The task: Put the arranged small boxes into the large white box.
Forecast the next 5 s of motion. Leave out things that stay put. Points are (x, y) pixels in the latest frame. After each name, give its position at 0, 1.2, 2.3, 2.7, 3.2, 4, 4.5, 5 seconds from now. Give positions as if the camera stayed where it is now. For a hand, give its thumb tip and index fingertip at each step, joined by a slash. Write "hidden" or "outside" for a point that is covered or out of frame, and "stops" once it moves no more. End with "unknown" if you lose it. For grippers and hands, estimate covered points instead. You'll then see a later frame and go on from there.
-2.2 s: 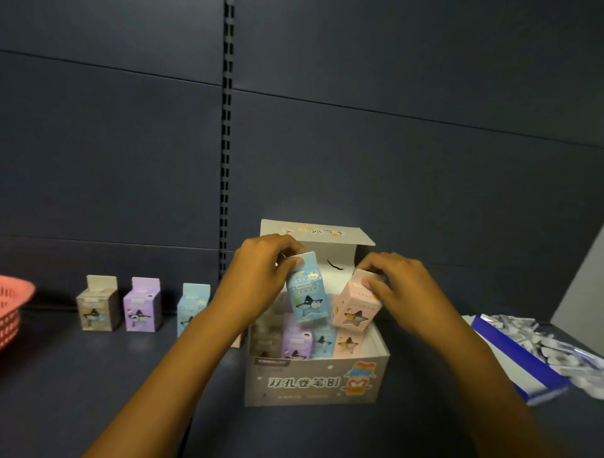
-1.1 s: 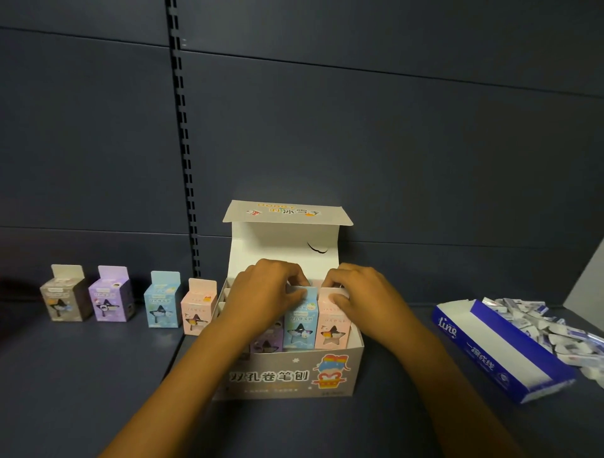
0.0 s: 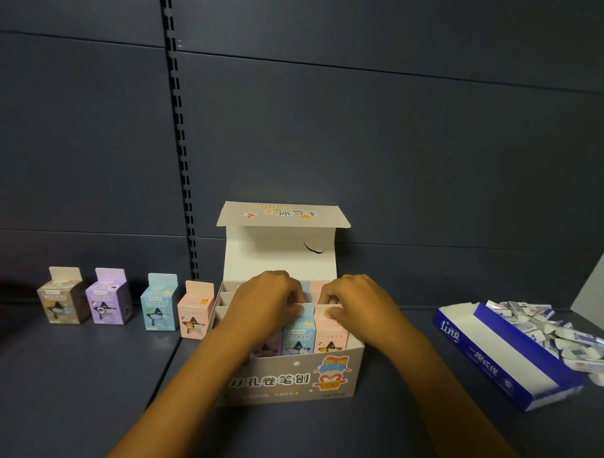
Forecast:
small brown box: (62, 297) hidden (22, 287) (14, 288) (13, 284) (130, 270) (229, 308) (229, 337)
small purple box: (109, 297) (109, 297) (109, 297) (109, 299) (91, 297) (215, 271) (284, 299) (276, 326)
left hand: (305, 302)/(306, 294) (62, 282)/(60, 259) (15, 267)/(34, 254) (8, 263)/(28, 250) (6, 257)/(24, 247) (124, 234)/(140, 225) (223, 268)/(239, 263) (228, 312)/(238, 309)
right hand: (323, 306)/(317, 299) (107, 291)/(127, 249) (94, 274)/(109, 254) (101, 285)/(117, 267) (87, 274)/(96, 270) (221, 243)/(227, 236) (289, 268)/(288, 262) (284, 293)/(276, 291)

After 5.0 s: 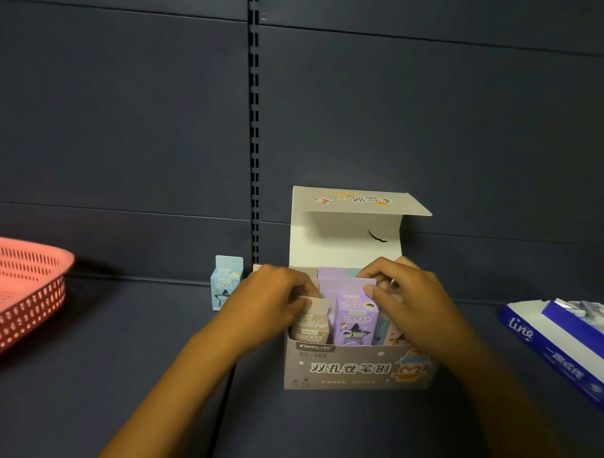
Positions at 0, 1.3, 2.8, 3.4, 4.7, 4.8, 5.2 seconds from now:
small brown box: (311, 323) (295, 323) stops
small purple box: (356, 315) (340, 326) hidden hidden hidden hidden hidden
small blue box: (226, 283) hidden (221, 278) (213, 268) (385, 299) (384, 302) (379, 307)
small pink box: (258, 295) (258, 295) (255, 292) (254, 296) (448, 300) (447, 300) (436, 308)
left hand: (308, 298)/(319, 296) (261, 282)/(267, 274) (201, 255)/(206, 251) (189, 245)/(195, 239) (379, 267)/(380, 261) (378, 268)/(377, 263) (377, 279)/(374, 273)
right hand: (367, 283)/(360, 280) (342, 308)/(340, 296) (255, 270)/(258, 248) (258, 275)/(258, 268) (447, 268)/(436, 263) (444, 268)/(432, 262) (427, 276)/(419, 270)

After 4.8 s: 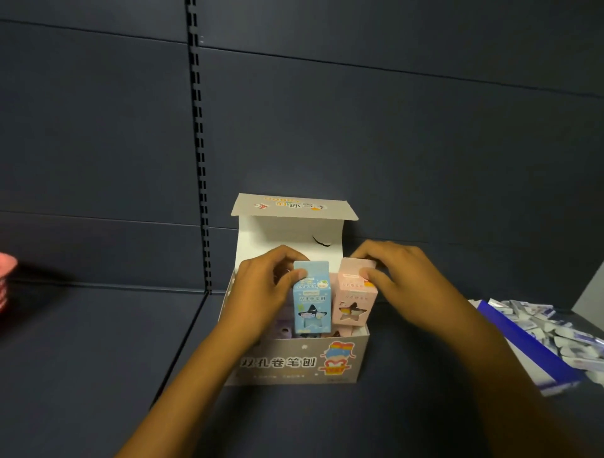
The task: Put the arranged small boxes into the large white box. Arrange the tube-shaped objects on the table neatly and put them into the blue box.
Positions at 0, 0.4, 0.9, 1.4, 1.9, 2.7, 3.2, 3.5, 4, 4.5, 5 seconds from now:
small blue box: (312, 299) (309, 305) (311, 313) (308, 324) (307, 324) (277, 315) (274, 313) stops
small pink box: (354, 294) (348, 302) (345, 310) (342, 323) (340, 323) (309, 315) (312, 315) (314, 315) stops
left hand: (302, 268)/(303, 263) (304, 278)/(301, 272) (307, 292)/(306, 283) (308, 313)/(308, 305) (308, 313)/(309, 303) (273, 301)/(276, 292) (326, 301)/(316, 258) (401, 326)/(374, 267) (569, 360)/(520, 296) outside/(561, 306) (574, 330)/(545, 300)
right hand: (359, 266)/(350, 261) (348, 274)/(343, 269) (346, 286)/(340, 281) (341, 311)/(333, 299) (342, 310)/(337, 299) (310, 302)/(311, 296) (358, 319)/(373, 267) (432, 338)/(456, 280) (584, 375)/(595, 315) outside outside

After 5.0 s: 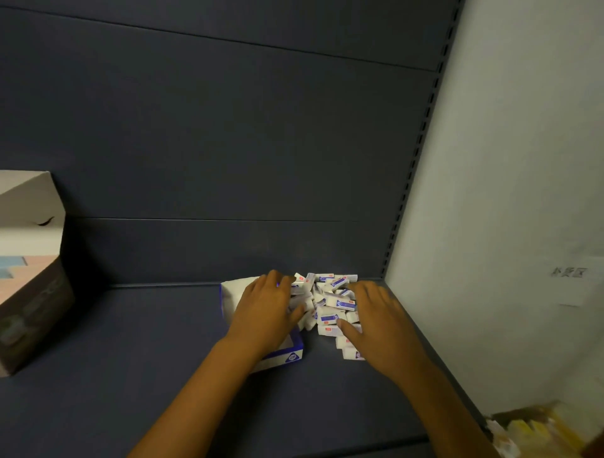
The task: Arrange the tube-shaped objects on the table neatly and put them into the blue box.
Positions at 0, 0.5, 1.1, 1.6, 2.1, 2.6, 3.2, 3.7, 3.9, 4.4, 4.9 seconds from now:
shallow blue and white cardboard box: (263, 326) (263, 326) (263, 326) (263, 326) (263, 326) (263, 326) (261, 324) (249, 325) stops
small white tube with blue label: hidden hidden (306, 263) (304, 257) (276, 249) (241, 267) (238, 288) stops
small white tube with blue label: (339, 284) (339, 284) (339, 284) (336, 283) (329, 269) (274, 262) (262, 279) (258, 285) (260, 280) (256, 284) (253, 285)
left hand: (307, 299)/(297, 270) (319, 274)/(307, 266) (308, 267)/(300, 244) (308, 261)/(306, 250) (280, 251)/(283, 234) (243, 264)/(232, 256) (241, 279)/(232, 277) (228, 277)/(228, 277) (233, 278)/(234, 272) (224, 277)/(228, 273) (229, 278)/(231, 275)
right hand: (338, 312)/(354, 280) (336, 275)/(338, 257) (346, 268)/(340, 259) (339, 280)/(330, 275) (330, 274)/(328, 265) (273, 269)/(276, 257) (255, 283)/(257, 275) (255, 287)/(259, 275) (256, 281)/(259, 272) (259, 288)/(259, 276) (260, 275)/(258, 270)

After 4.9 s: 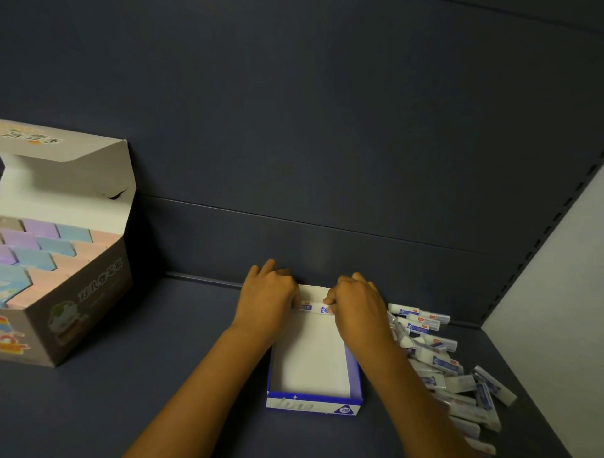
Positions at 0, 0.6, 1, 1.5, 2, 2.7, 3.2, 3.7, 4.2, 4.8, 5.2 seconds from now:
shallow blue and white cardboard box: (313, 352) (313, 352) (312, 344) (300, 340) (285, 338) stops
small white tube with blue label: (303, 307) (304, 304) (300, 298) (292, 296) (287, 295) (281, 293) stops
small white tube with blue label: (325, 309) (326, 307) (322, 302) (312, 300) (304, 297) stops
small white tube with blue label: hidden hidden hidden hidden (363, 320) (368, 322) (366, 311) (342, 283) (340, 276) (293, 283) (284, 284)
small white tube with blue label: hidden hidden hidden hidden hidden (399, 310) (401, 307) (376, 309) (365, 303) (355, 291) (332, 280)
left hand: (296, 294)/(299, 290) (294, 294)/(292, 291) (292, 291)/(289, 286) (285, 291)/(287, 286) (295, 297)/(299, 286) (363, 310)/(366, 295) (359, 298)/(366, 287) (335, 283)/(339, 276) (334, 275)/(335, 267) (289, 284)/(287, 280) (277, 279)/(279, 278)
right hand: (335, 297)/(331, 290) (337, 315)/(335, 292) (331, 305)/(330, 291) (322, 314)/(323, 298) (358, 290)/(355, 277) (390, 304)/(386, 293) (392, 302)/(389, 292) (373, 304)/(372, 296) (360, 299)/(363, 292) (355, 291)/(356, 282) (333, 280)/(335, 277)

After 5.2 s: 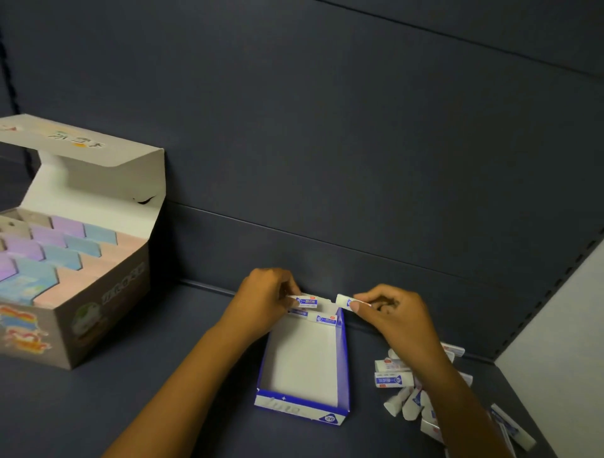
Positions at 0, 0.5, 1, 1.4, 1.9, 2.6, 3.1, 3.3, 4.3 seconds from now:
small white tube with blue label: (303, 302) (296, 317) stops
small white tube with blue label: (352, 303) (330, 305) (325, 305) (321, 323) (317, 325) (319, 324) (318, 323) (316, 322) (325, 326)
left hand: (295, 296)/(297, 296) (295, 302)/(301, 295) (297, 305)/(298, 298) (297, 304)/(298, 295) (297, 301)/(300, 293) (293, 301)/(294, 296) (290, 301)/(292, 294) (287, 302)/(287, 297) (409, 374)/(400, 356)
right hand: (354, 303)/(356, 300) (327, 305)/(333, 300) (324, 307)/(330, 301) (319, 310)/(315, 300) (318, 315)/(319, 306) (325, 319)/(327, 305) (324, 310)/(324, 304) (322, 308)/(320, 307) (415, 340)/(414, 331)

